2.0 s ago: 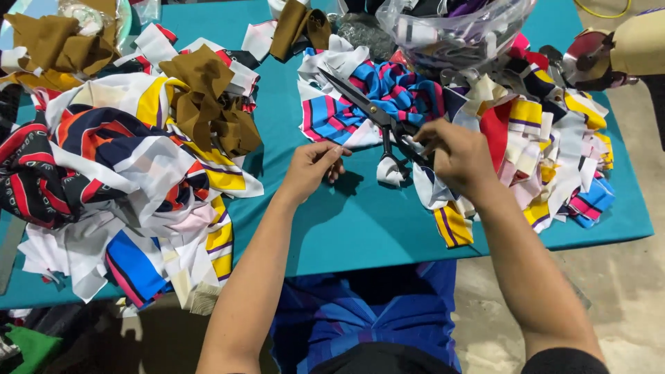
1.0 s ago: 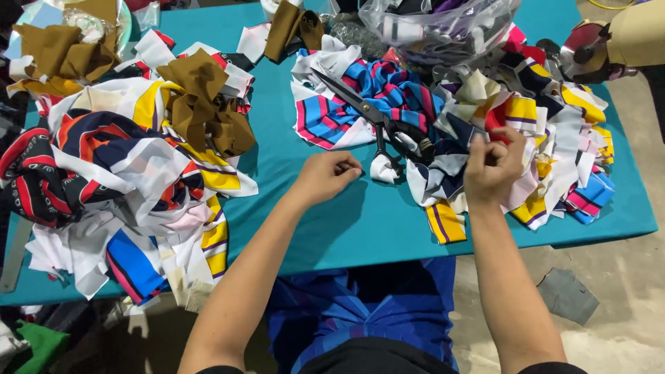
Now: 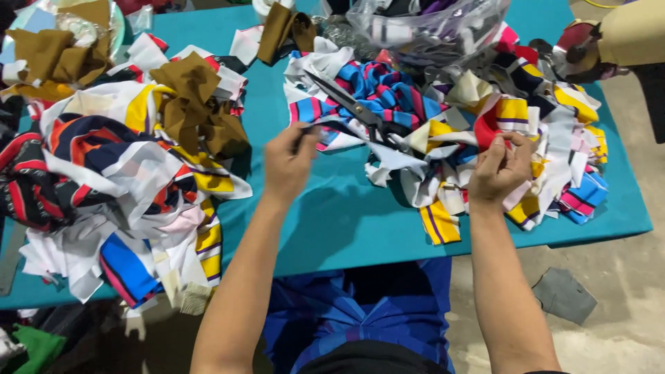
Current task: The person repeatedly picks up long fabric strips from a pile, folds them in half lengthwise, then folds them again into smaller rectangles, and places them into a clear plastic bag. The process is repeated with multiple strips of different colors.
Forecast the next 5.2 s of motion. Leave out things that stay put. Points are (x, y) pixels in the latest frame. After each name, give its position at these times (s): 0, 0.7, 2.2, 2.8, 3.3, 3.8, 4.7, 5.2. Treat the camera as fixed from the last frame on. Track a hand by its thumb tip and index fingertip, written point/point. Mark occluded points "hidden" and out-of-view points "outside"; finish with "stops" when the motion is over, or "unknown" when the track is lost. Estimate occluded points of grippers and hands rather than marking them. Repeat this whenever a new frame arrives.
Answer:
navy and white fabric strip: (382, 152) (329, 165) (288, 182) (304, 181) (330, 169) (329, 162) (295, 165) (283, 176)
left hand: (317, 133)/(324, 141) (260, 154)/(270, 178) (286, 184)/(291, 164) (290, 177)/(290, 167) (256, 163)/(265, 156) (249, 160)/(253, 157) (236, 146)/(234, 135) (173, 149)/(129, 122)
right hand: (500, 140)/(498, 135) (424, 159)/(428, 168) (307, 194)/(291, 154) (322, 173)/(319, 170) (396, 170)/(402, 162) (409, 166)/(402, 174) (334, 172)/(331, 176) (409, 218)/(408, 221)

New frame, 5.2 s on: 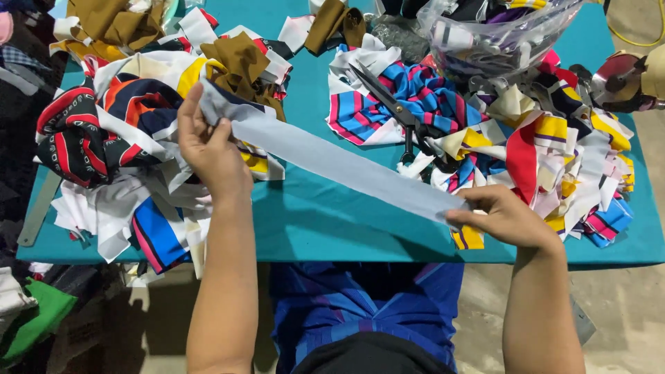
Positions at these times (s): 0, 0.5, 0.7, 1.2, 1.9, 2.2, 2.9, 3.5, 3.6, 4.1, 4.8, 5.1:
navy and white fabric strip: (332, 161) (404, 178) (428, 177) (464, 160) (464, 192) (459, 191) (469, 171) (418, 177) (401, 179) (375, 184) stops
left hand: (229, 122)/(196, 88) (298, 173)/(289, 146) (320, 186)/(297, 153) (329, 192)/(327, 176) (311, 186)/(300, 179) (283, 171)/(279, 177) (296, 176)/(295, 183) (293, 180)/(294, 173) (293, 180)/(296, 174) (306, 184)/(300, 178) (295, 179)/(299, 177) (311, 197)/(311, 177)
right hand: (447, 217)/(444, 220) (535, 171)/(533, 169) (588, 163)/(574, 159) (656, 151)/(647, 147) (622, 143)/(623, 151) (620, 145)/(625, 151) (631, 143)/(625, 132) (342, 166)/(338, 161) (325, 178)/(318, 171) (316, 198)/(302, 189) (432, 175)/(444, 162) (434, 175)/(446, 166)

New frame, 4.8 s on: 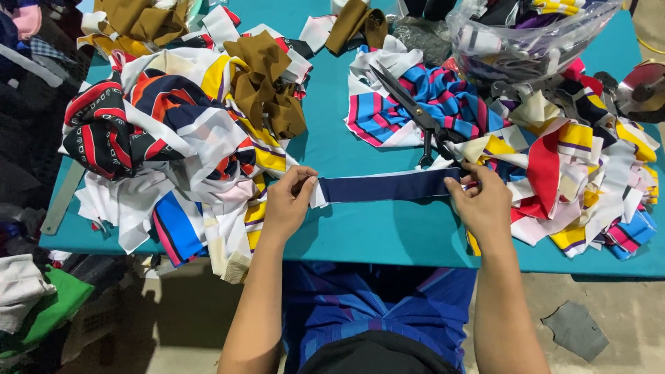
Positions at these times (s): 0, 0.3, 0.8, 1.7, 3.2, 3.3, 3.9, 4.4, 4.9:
navy and white fabric strip: (384, 187) (388, 187) (403, 185) (403, 189) (402, 192) (402, 191) (411, 188) (418, 190) (418, 190)
left hand: (312, 178)/(316, 177) (327, 197)/(328, 177) (320, 188)/(325, 179) (317, 182)/(326, 175) (321, 192)/(327, 169) (321, 187)/(324, 170) (333, 191)/(335, 181) (335, 194)/(336, 182) (332, 197)/(330, 180)
right hand: (450, 179)/(462, 167) (452, 180)/(464, 171) (492, 178)/(488, 174) (481, 178)/(493, 164) (479, 179)/(483, 166) (476, 179)/(484, 165) (490, 176)/(488, 165) (500, 173)/(495, 163) (502, 172)/(502, 161)

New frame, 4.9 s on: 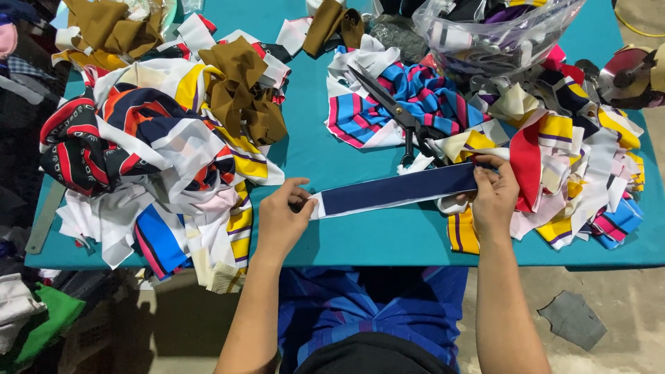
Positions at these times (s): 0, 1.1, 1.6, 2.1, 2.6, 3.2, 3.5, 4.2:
navy and white fabric strip: (398, 189) (408, 194) (365, 202) (344, 203) (339, 205) (351, 204) stops
small white fabric scrap: (416, 164) (416, 164) (416, 164) (416, 164) (416, 164) (416, 164) (410, 176) (404, 172)
left hand: (312, 201)/(309, 183) (318, 204)/(321, 202) (315, 202)/(320, 204) (315, 205)/(317, 202) (313, 197)/(311, 189) (308, 197)/(316, 195) (313, 204)/(322, 205) (314, 204)/(321, 207)
right hand: (481, 168)/(481, 156) (485, 172)/(488, 162) (391, 180)/(392, 167) (329, 204)/(328, 190) (331, 205)/(324, 191) (408, 196)/(413, 191) (400, 203)/(410, 188) (390, 199)/(394, 199)

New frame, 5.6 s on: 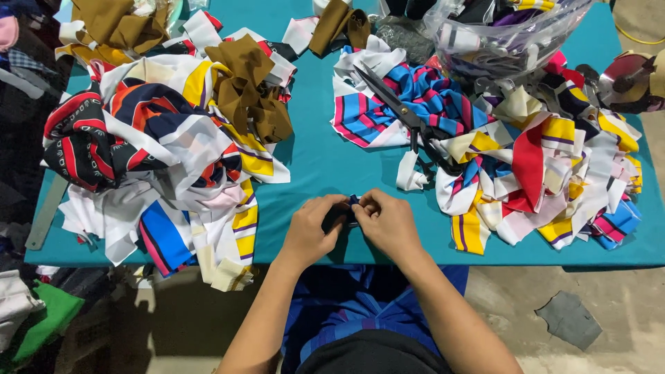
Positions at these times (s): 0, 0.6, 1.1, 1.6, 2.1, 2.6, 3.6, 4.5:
navy and white fabric strip: (351, 208) (365, 211) (367, 209) (367, 211) (375, 212) (369, 211) (376, 216) (378, 210)
left hand: (340, 219)/(348, 199) (343, 213)/(348, 210) (351, 219)/(349, 216) (362, 218)/(358, 172) (373, 214)/(382, 209) (362, 204)/(372, 202) (363, 205)/(370, 200) (372, 216)/(374, 202)
right hand: (358, 208)/(359, 208) (391, 198)/(396, 197) (385, 202)/(388, 201) (378, 214)/(377, 209) (374, 207)/(375, 202) (372, 214)/(370, 208) (389, 212)/(378, 202) (383, 211)/(375, 202)

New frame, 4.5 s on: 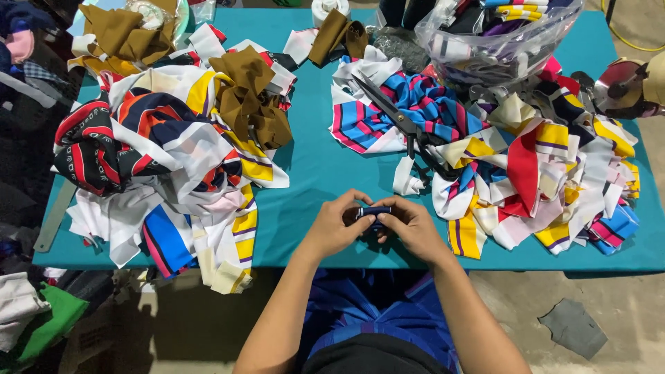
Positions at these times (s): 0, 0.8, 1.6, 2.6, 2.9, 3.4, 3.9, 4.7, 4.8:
navy and white fabric strip: (374, 214) (375, 209) (393, 197) hidden hidden hidden hidden hidden hidden
cream and yellow fabric strip: (467, 151) (467, 151) (467, 151) (467, 151) (467, 151) (467, 151) (467, 151) (486, 151) (482, 150)
left hand: (369, 220)/(370, 205) (367, 212)/(370, 205) (388, 193)/(388, 185) (409, 130)/(408, 148) (407, 130)/(404, 147) (410, 130)/(406, 146) (416, 136)/(411, 150) (413, 160)/(424, 150) (413, 162)/(419, 159)
right hand: (380, 215)/(371, 206) (382, 213)/(372, 201) (392, 204)/(387, 191) outside/(556, 16) outside/(557, 1) (527, 101)/(558, 44) (491, 177)/(496, 146) (471, 159)/(484, 152) (466, 161)/(478, 148)

